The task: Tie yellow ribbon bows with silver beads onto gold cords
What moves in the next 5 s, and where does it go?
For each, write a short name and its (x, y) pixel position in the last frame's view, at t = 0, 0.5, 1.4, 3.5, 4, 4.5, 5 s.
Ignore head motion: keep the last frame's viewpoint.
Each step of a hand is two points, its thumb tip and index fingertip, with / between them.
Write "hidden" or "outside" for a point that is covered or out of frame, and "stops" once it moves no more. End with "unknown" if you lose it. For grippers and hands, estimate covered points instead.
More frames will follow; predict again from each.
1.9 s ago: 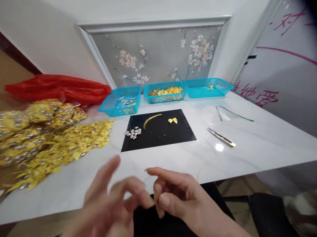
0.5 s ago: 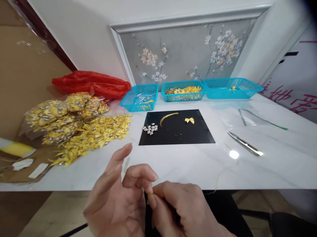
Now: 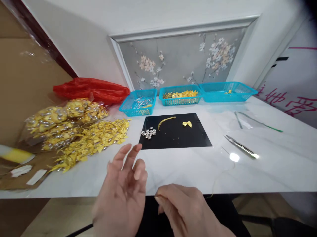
needle with gold thread: (214, 184) (227, 169) (218, 170) hidden hidden (163, 169) (214, 139)
left hand: (117, 155)/(128, 148) (152, 148)/(146, 142) (170, 149)/(168, 147) (66, 173)/(65, 169) (42, 191)/(35, 184) (113, 165)/(129, 159) (193, 163)/(203, 170)
right hand: (163, 197)/(159, 210) (185, 187)/(183, 203) (227, 148)/(226, 154) unknown

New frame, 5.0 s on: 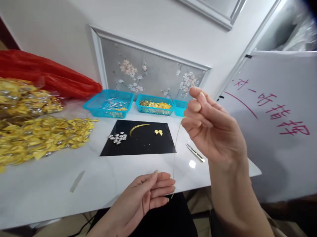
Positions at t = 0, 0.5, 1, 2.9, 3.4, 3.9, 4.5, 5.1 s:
needle with gold thread: (176, 145) (182, 133) (189, 136) (209, 148) (201, 146) (189, 156) (191, 151) hidden
left hand: (160, 170)/(167, 176) (179, 185)/(178, 182) (168, 182)/(166, 177) unknown
right hand: (194, 94)/(196, 93) (204, 82)/(214, 81) (214, 86)/(226, 84) (232, 125)/(235, 122) (230, 123)/(227, 122) (213, 140)/(209, 136) (203, 135)/(204, 134) (157, 128)/(159, 126)

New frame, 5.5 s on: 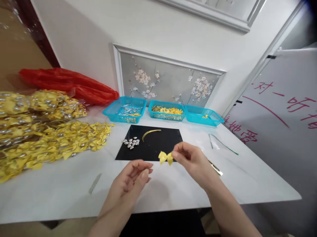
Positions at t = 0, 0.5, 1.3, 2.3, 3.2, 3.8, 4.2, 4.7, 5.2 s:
needle with gold thread: hidden hidden (164, 182) (171, 189) hidden hidden hidden hidden (193, 190)
yellow ribbon bow: (166, 157) (173, 186) (147, 178) (167, 188) (164, 194) (164, 191) (161, 184) (138, 173) (155, 179)
left hand: (151, 168)/(151, 167) (170, 182)/(165, 182) (142, 187)/(150, 170) (162, 186)/(158, 185) (164, 189)/(163, 190) (162, 187)/(162, 188) (158, 185)/(158, 184) (134, 172)/(135, 171) (150, 176)/(155, 178)
right hand: (170, 150)/(172, 156) (174, 176)/(177, 185) (171, 181)/(160, 179) (171, 185)/(163, 190) (169, 190)/(162, 199) (175, 188)/(166, 179) (165, 193)/(155, 205) unknown

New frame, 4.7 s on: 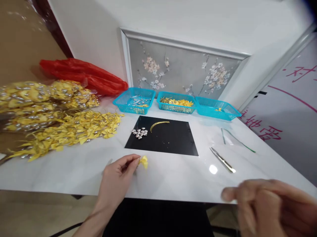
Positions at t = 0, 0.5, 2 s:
needle with gold thread: hidden (200, 184) (171, 173)
yellow ribbon bow: (144, 161) (160, 168) (168, 165)
left hand: (140, 160)/(141, 159) (156, 164)/(160, 167) (167, 173)/(162, 165)

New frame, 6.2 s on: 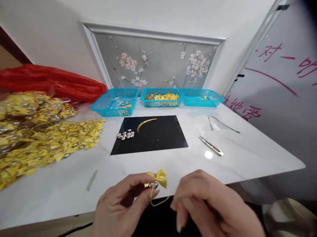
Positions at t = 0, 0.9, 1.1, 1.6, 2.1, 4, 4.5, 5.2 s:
needle with gold thread: (159, 203) (154, 203) (154, 204) (155, 204) (155, 204) hidden (153, 212) (153, 215)
yellow ribbon bow: (157, 178) (155, 182) (155, 182) (156, 182) (156, 183) (160, 193) stops
silver bead: (154, 185) (152, 189) (151, 189) (153, 189) (153, 189) hidden hidden (156, 196)
left hand: (152, 186)/(153, 182) (148, 189)/(147, 187) (147, 189)/(147, 187) (147, 190)/(149, 188) (149, 189)/(151, 188) (142, 203)/(151, 204) (146, 201)/(155, 204) (148, 201)/(152, 199)
right hand: (190, 193)/(176, 208) (177, 193)/(160, 184) (176, 191)/(161, 185) (174, 190)/(161, 187) (174, 192)/(162, 189) unknown

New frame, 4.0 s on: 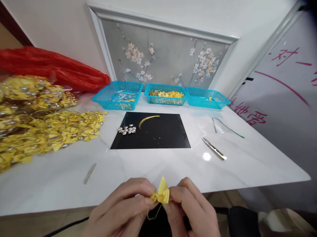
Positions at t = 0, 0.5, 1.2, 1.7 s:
left hand: (141, 203)/(152, 206) (146, 202)/(157, 207) (148, 201)/(154, 201) (149, 198)/(154, 200)

